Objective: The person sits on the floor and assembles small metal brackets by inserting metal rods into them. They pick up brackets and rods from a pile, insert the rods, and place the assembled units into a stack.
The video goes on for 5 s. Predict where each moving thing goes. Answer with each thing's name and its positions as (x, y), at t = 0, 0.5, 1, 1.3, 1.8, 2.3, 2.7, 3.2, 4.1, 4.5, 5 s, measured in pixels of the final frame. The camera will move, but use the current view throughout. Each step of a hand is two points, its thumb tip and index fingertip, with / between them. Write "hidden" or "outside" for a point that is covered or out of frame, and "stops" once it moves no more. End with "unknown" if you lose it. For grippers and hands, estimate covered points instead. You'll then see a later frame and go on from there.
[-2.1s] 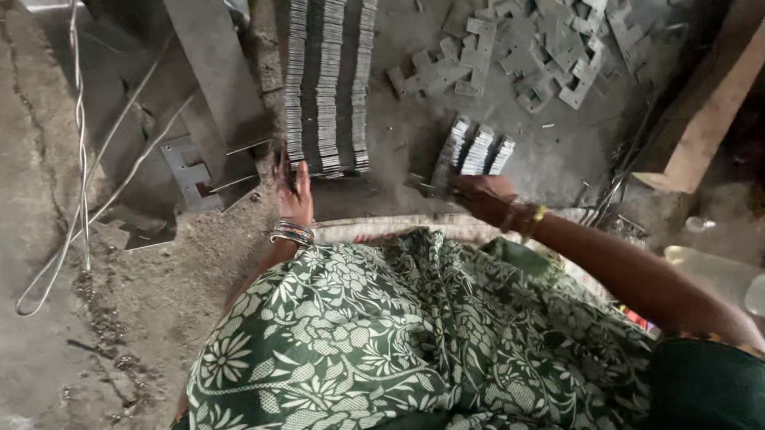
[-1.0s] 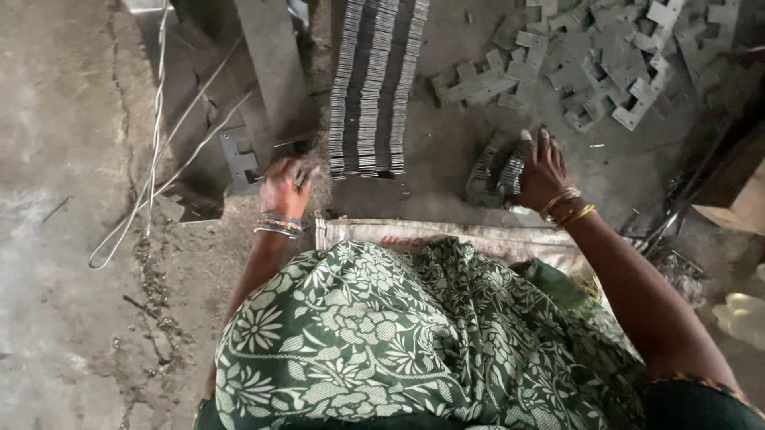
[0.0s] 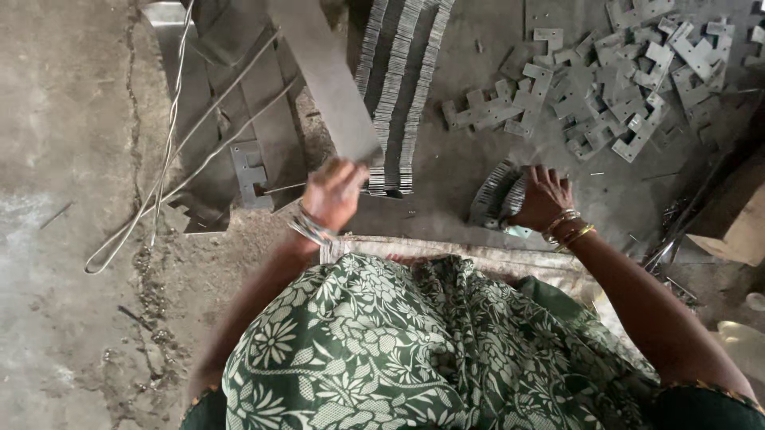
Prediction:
long flat metal strip: (325, 74) (415, 81) (401, 76) (408, 75) (418, 120) (462, 101) (490, 101) stops
short stack of E-shaped plates: (501, 197) (502, 204) (498, 195) (413, 137) outside outside stops
handful of E-shaped plates: hidden hidden hidden hidden hidden hidden hidden (467, 113) (447, 138) (456, 189) (478, 206)
left hand: (356, 178)/(360, 174) (367, 208)/(385, 196) (373, 212)/(396, 192) (390, 222)/(392, 213) (398, 264)/(399, 243) (357, 252)/(375, 221) (409, 183)/(417, 154) (461, 133)/(455, 82) (466, 146)/(453, 139) (466, 185)/(463, 174) (488, 164)/(497, 191)
right hand: (506, 222)/(529, 168) (504, 224)/(509, 190) (485, 202)/(490, 184) (404, 173)/(402, 132) (421, 48)/outside (720, 253)/(740, 247) (643, 275)/(652, 294) (634, 236)/(651, 225) (551, 205)/(547, 189) (604, 238)/(607, 215) (575, 243)/(568, 229)

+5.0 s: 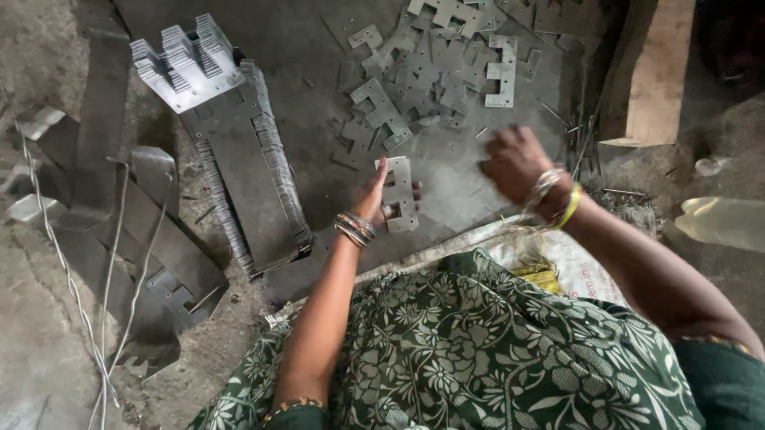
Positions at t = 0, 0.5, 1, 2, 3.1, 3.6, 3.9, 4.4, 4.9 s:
handful of E-shaped plates: (398, 193) (358, 182) (342, 188) (346, 198) (356, 203) (359, 202) (358, 199) (359, 205) (374, 205)
left hand: (383, 156)/(410, 170) (352, 203)/(365, 174) (342, 201)/(327, 166) (318, 184)/(344, 179) (335, 191)/(351, 184) (344, 190)/(357, 184) (356, 189)/(354, 179) (335, 195)/(369, 192) (342, 188)/(360, 183)
right hand: (499, 179)/(487, 170) (389, 120)/(389, 94) (363, 145)/(341, 128) (373, 123)/(372, 93) (405, 125)/(395, 101) (429, 121)/(455, 94) (430, 156)/(430, 132) (447, 80)/(448, 48) (455, 122)/(449, 94)

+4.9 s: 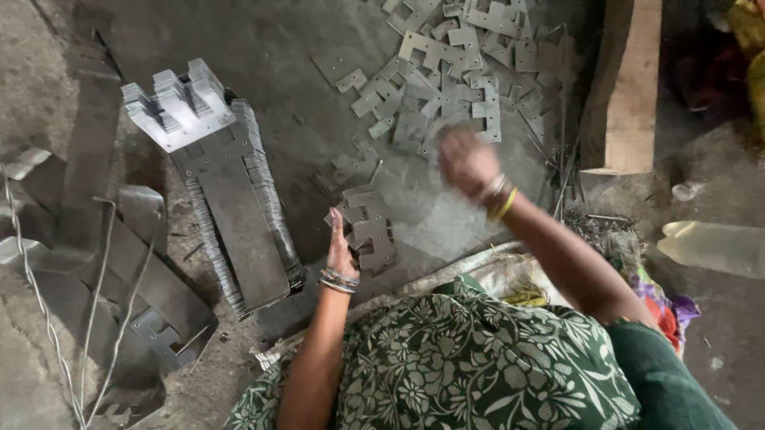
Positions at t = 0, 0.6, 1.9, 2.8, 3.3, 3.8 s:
left hand: (331, 216)/(349, 209) (339, 215)/(359, 207) (333, 227)/(366, 221) (325, 216)/(349, 208) (325, 221)/(358, 215) (333, 219)/(348, 209)
right hand: (439, 152)/(432, 126) (473, 105)/(504, 80) (414, 67)/(423, 27) (406, 188)/(389, 183) (414, 190)/(398, 187) (404, 162)/(403, 144)

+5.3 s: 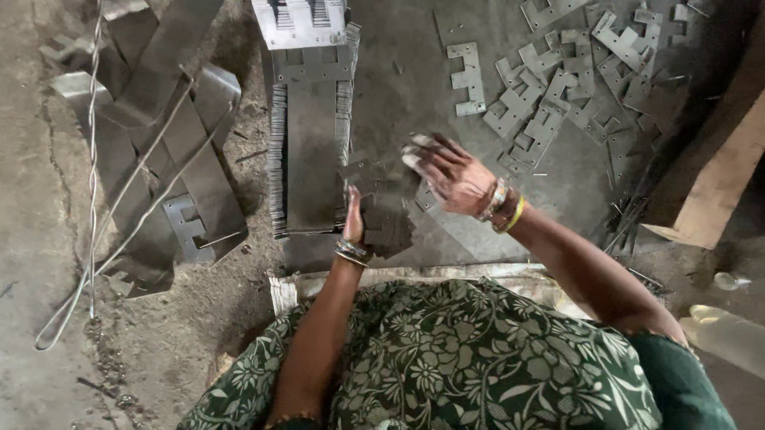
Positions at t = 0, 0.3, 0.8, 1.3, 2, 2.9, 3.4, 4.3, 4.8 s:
handful of E-shaped plates: (380, 209) (384, 208) (392, 196) (331, 114) (317, 149) (312, 155) (331, 159) (332, 29) (323, 45)
left hand: (351, 183)/(395, 188) (358, 176)/(356, 168) (387, 179)/(404, 178) (348, 142)/(324, 111) (333, 144)/(302, 118) (287, 134)/(291, 127) (331, 83)/(330, 55) outside (331, 275)/(320, 236)
right hand: (429, 171)/(414, 152) (441, 191)/(427, 169) (443, 185)/(419, 171) (390, 127)/(386, 72) (348, 159)/(342, 97) (344, 175)/(326, 120) (341, 182)/(328, 138) (324, 77)/(319, 7) (313, 91)/(292, 43)

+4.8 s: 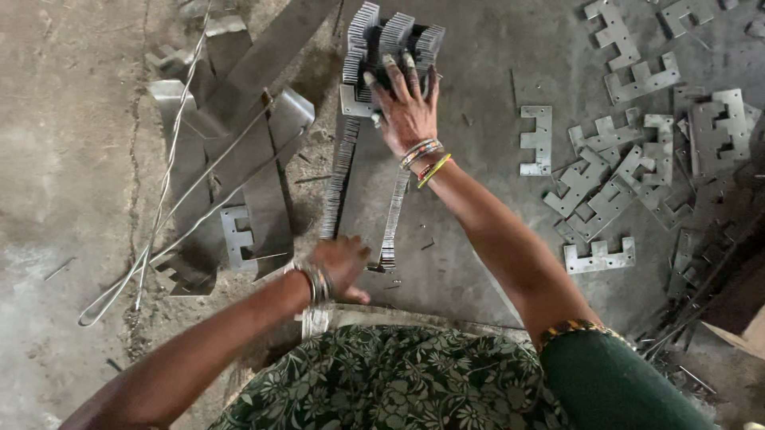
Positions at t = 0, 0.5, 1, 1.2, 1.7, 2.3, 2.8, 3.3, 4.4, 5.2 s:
short stack of E-shaped plates: (388, 50) (392, 39) (399, 36) (399, 41) (420, 51) stops
handful of E-shaped plates: (400, 81) (405, 75) (396, 72) (395, 70) (414, 71) stops
long thin metal wire tongs: hidden hidden hidden hidden hidden (686, 269) (680, 267) (631, 239) (727, 144) outside
left hand: (360, 296)/(354, 255) (377, 279)/(378, 264) (319, 3)/(339, 7) (327, 10)/(360, 5) (354, 71)/(349, 50) (407, 209)/(426, 157) (405, 206)/(420, 159) (400, 201)/(416, 157) (392, 227)/(406, 184) (381, 246)/(391, 209)
right hand: (376, 117)/(367, 71) (395, 100)/(411, 46) (386, 96)/(475, 4) (376, 98)/(462, 1) (515, 172)/(522, 135) (616, 309)/(659, 315) (609, 312)/(652, 294) (580, 305)/(618, 278) (630, 216)/(670, 201) (729, 124)/outside

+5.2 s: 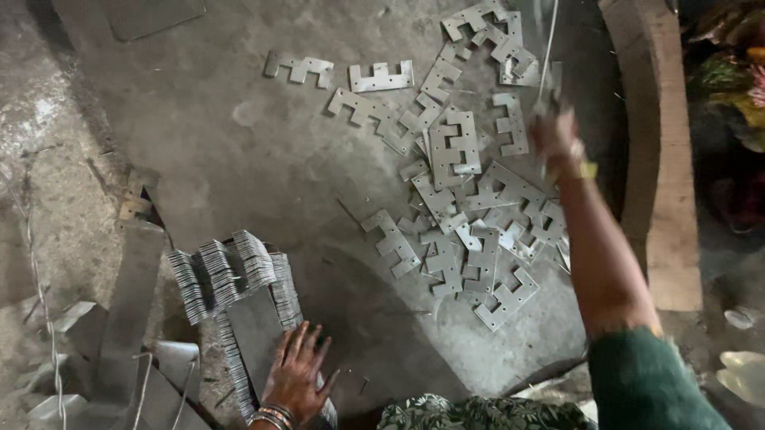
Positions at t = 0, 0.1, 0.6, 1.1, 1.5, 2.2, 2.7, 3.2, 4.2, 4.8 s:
long thin metal wire tongs: (549, 48) (538, 92) (545, 192) (523, 175) (574, 215) (564, 308) (592, 291) (553, 292) (505, 294) (505, 294)
long wooden block: (661, 149) (661, 149) (661, 149) (661, 149) (661, 149) (661, 149) (661, 149) (661, 149) (587, 150) (615, 139)
left hand: (337, 373)/(327, 332) (336, 372)/(327, 333) (341, 351)/(331, 319) (350, 333)/(337, 293) (343, 346)/(332, 307) (349, 346)/(339, 307) (347, 345)/(338, 305) (339, 348)/(331, 309) (299, 357)/(289, 330) (288, 373)/(280, 347)
right hand: (537, 108)/(561, 74) (528, 187)/(546, 152) (531, 230)/(539, 220) (496, 230)/(512, 207) (555, 289)/(574, 263) (555, 389)/(567, 356) (601, 384)/(612, 357) (557, 386)/(565, 350) (511, 203)/(593, 186) (582, 207)/(650, 161)

